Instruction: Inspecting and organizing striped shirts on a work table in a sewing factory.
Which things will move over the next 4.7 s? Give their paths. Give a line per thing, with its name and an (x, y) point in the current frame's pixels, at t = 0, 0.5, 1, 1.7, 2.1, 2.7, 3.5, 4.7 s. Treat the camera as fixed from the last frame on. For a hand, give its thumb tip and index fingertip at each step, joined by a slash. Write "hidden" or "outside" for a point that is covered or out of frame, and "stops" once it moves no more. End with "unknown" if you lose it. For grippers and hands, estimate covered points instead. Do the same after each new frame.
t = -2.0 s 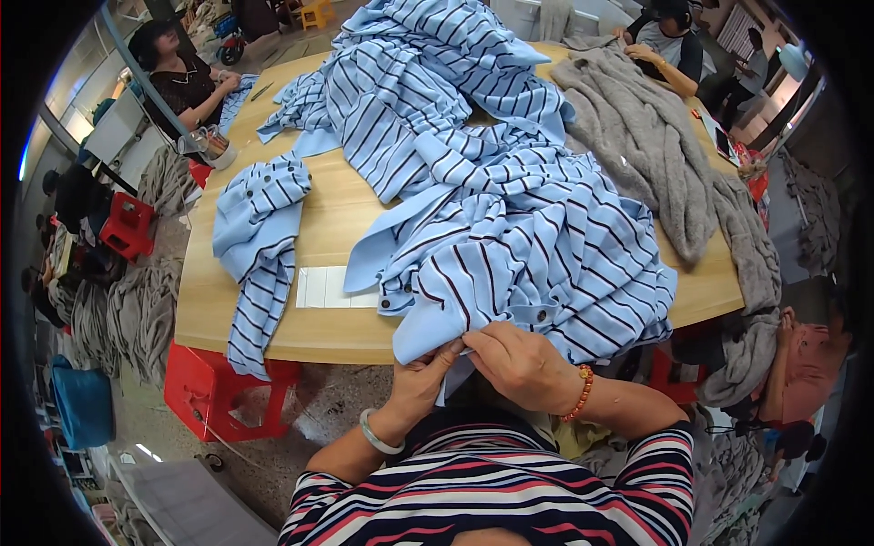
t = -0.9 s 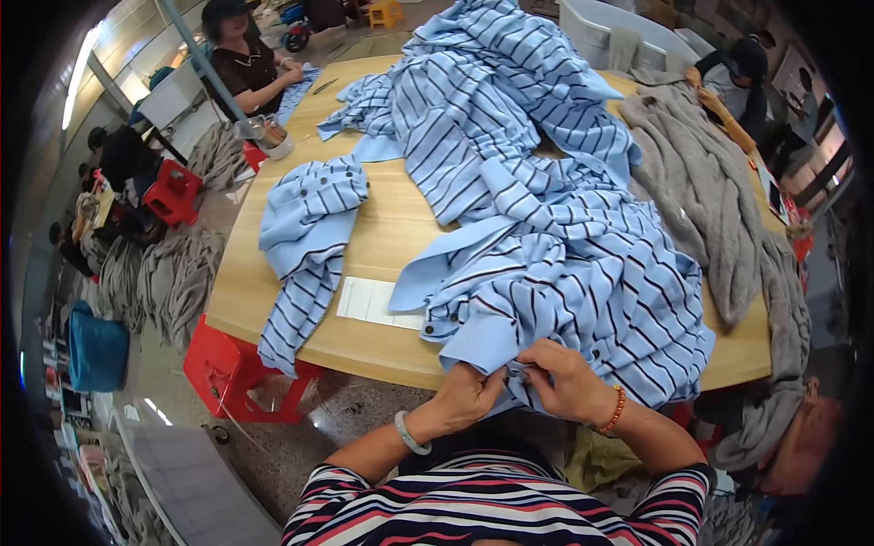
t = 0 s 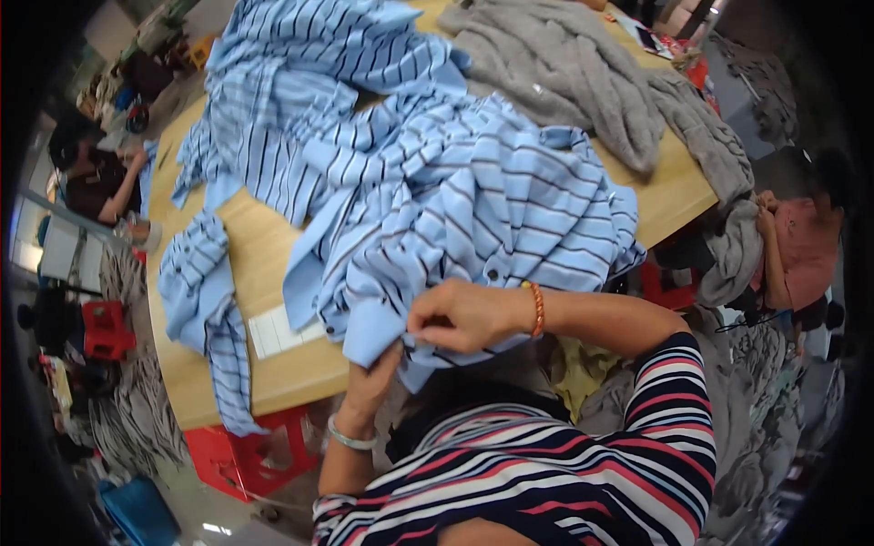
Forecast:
light blue striped polo shirt: (457, 253) (442, 273) (449, 334) (197, 322) (193, 309) stops
light blue striped polo shirt: (352, 246) (352, 246) (352, 246) (352, 246) (352, 246) (443, 252) (456, 194) (455, 208)
left hand: (399, 346)/(393, 322) (402, 343)/(400, 322) (316, 441)/(284, 373) (189, 313)/(142, 281) (260, 284)/(232, 258) (318, 270)/(300, 251) (215, 221)/(227, 198) (409, 277)/(397, 240)
right hand: (427, 339)/(421, 335) (428, 336)/(430, 335) (481, 324)/(451, 293) (505, 180)/(493, 144) (490, 303)/(470, 259) (555, 196)/(554, 155) (640, 125)/(634, 110) (458, 231)/(435, 220)

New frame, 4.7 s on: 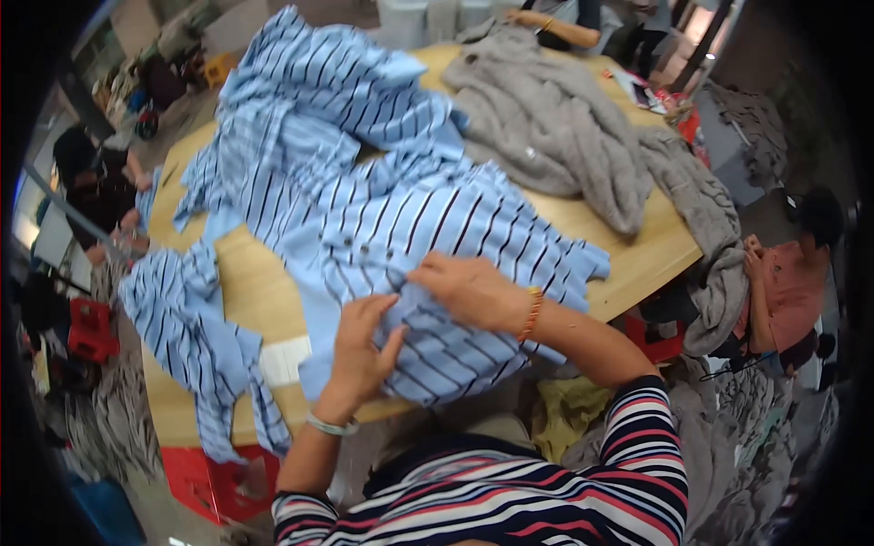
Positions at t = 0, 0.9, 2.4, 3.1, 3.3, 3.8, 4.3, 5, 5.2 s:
light blue striped polo shirt: (444, 266) (477, 259) (479, 273) (483, 279) (480, 277) (477, 274) (445, 282) (447, 272) (450, 273)
left hand: (396, 332)/(387, 297) (424, 322)/(418, 316) (414, 316)/(418, 313) (412, 321)/(413, 326) (413, 324)/(413, 324) (418, 341)/(405, 348) (433, 349)/(426, 348) (434, 344)/(432, 347) (433, 342)/(432, 344)
right hand: (444, 291)/(424, 280) (432, 318)/(436, 311) (439, 344)/(437, 334) (442, 341)/(441, 336) (439, 342)/(439, 333) (438, 344)/(443, 335) (450, 343)/(454, 335) (453, 341)/(457, 333) (460, 342)/(458, 334)

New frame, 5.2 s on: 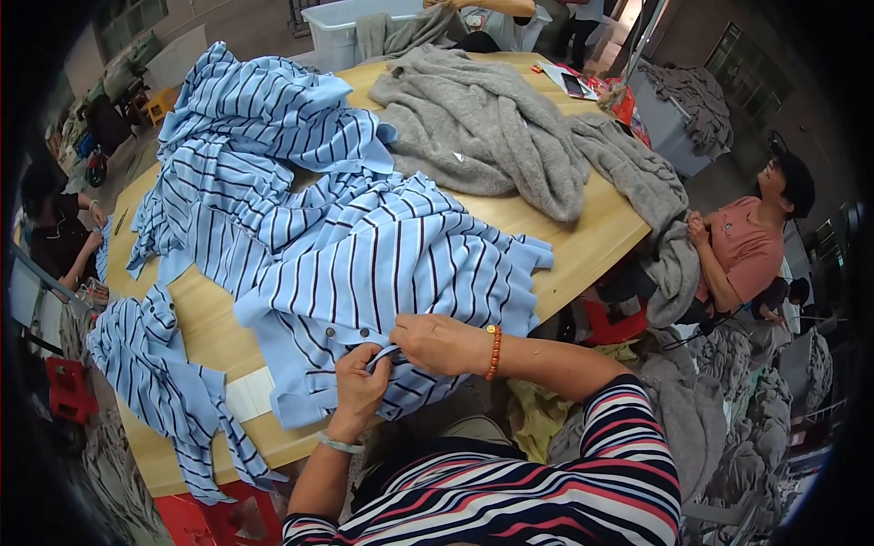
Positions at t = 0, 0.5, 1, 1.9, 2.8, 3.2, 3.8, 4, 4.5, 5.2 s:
light blue striped polo shirt: (389, 287) (393, 282) (400, 274) (381, 296) (380, 302) (374, 304) (373, 298) (391, 291) (387, 286) (373, 307)
left hand: (387, 357)/(386, 358) (384, 351)/(384, 356) (377, 349)/(373, 348) (369, 378)/(366, 370) (342, 334)/(354, 342) (340, 341)/(350, 350) (364, 347)/(361, 352) (367, 354)/(373, 358) (381, 367)/(373, 373) (378, 362)/(368, 380)
right hand: (412, 352)/(409, 345) (414, 349)/(406, 346) (400, 345)/(394, 341) (385, 368)/(380, 362) (406, 378)/(396, 373) (405, 377)/(396, 370) (398, 375)/(389, 369) (390, 371)/(387, 361) (395, 366)/(387, 350) (403, 352)/(390, 350)

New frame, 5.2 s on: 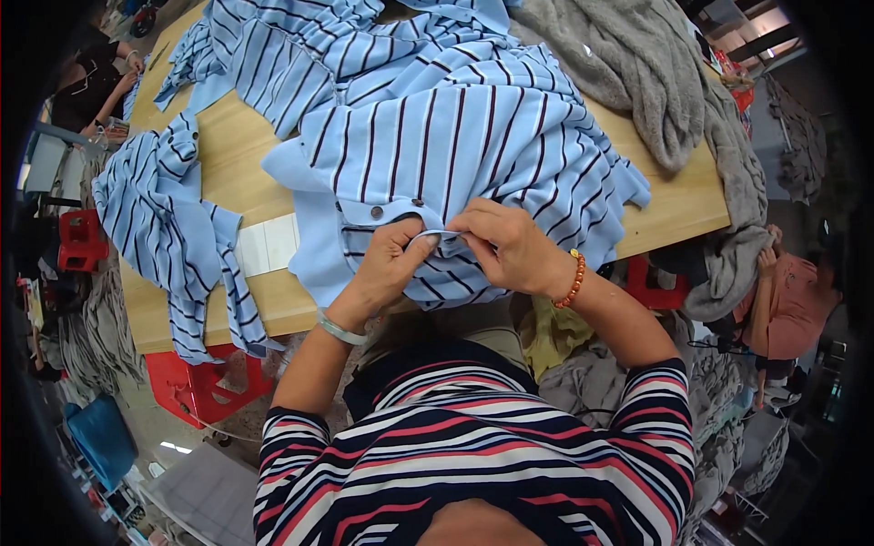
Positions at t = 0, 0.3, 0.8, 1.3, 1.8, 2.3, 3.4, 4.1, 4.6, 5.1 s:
light blue striped polo shirt: (451, 171) (452, 170) (451, 171) (479, 152) (482, 152) (491, 163) (475, 161) (504, 168) (444, 178) (433, 190)
left hand: (435, 238)/(415, 256) (437, 236)/(424, 254) (393, 284)/(396, 281) (399, 263)/(397, 253) (379, 217)/(385, 219) (387, 243)/(390, 237) (398, 246)/(382, 263) (387, 237)/(381, 251) (353, 286)/(355, 282) (382, 303)/(380, 288)
right hand: (470, 235)/(456, 229) (464, 237)/(455, 231) (440, 253)/(425, 237) (415, 277)/(420, 268) (423, 283)/(415, 266) (416, 275)/(411, 259) (431, 258)/(424, 252) (416, 249)/(412, 245) (414, 262)/(408, 250) (397, 302)/(391, 297)

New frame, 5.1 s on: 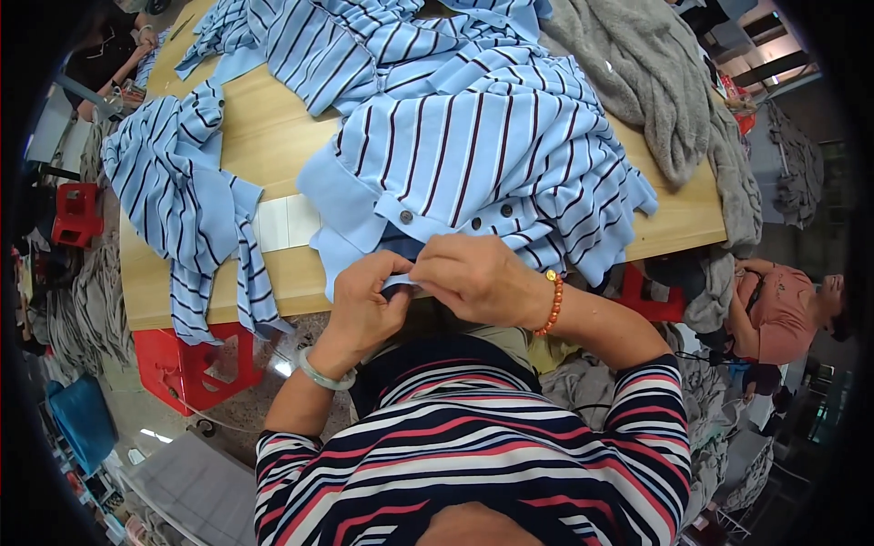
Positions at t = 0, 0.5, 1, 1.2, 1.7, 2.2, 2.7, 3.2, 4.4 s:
light blue striped polo shirt: (471, 177) (479, 172) (486, 167) (492, 164) (480, 156) (486, 164) (477, 165) (473, 160) (476, 172)
left hand: (407, 285)/(408, 271) (395, 215)/(402, 210) (401, 214)/(404, 210) (414, 242)/(414, 233) (415, 243)/(420, 233) (415, 257)/(418, 238) (417, 248)/(422, 239) (419, 243)/(410, 249) (386, 240)/(405, 232)
right hand: (430, 283)/(425, 276) (436, 284)/(428, 275) (435, 280)/(429, 265) (439, 274)/(436, 261) (437, 257)/(429, 233) (439, 252)/(435, 235) (456, 241)/(440, 232) (440, 242)/(445, 234) (424, 291)/(414, 282)

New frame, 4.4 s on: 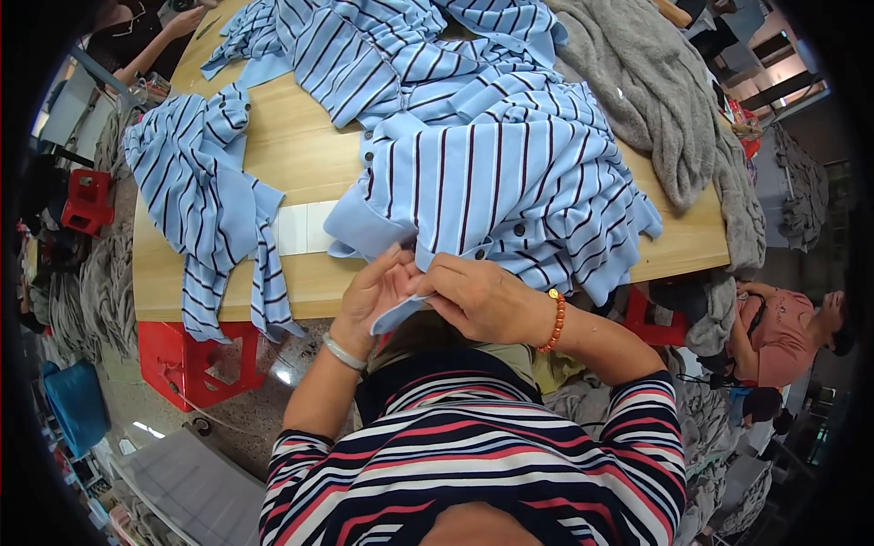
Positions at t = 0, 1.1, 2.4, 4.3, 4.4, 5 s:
light blue striped polo shirt: (492, 191) (528, 188) (505, 191) (187, 254) (142, 222) (195, 181)
light blue striped polo shirt: hidden hidden hidden (485, 186) (485, 186) (525, 182)
left hand: (403, 252)/(420, 245) (396, 281)/(402, 258) (404, 253)/(409, 250) unknown
right hand: (438, 302)/(429, 292) (427, 281)/(429, 271) (438, 258)/(432, 245) (524, 210)/(529, 177) (521, 213)/(527, 175) (599, 163)/(594, 154)

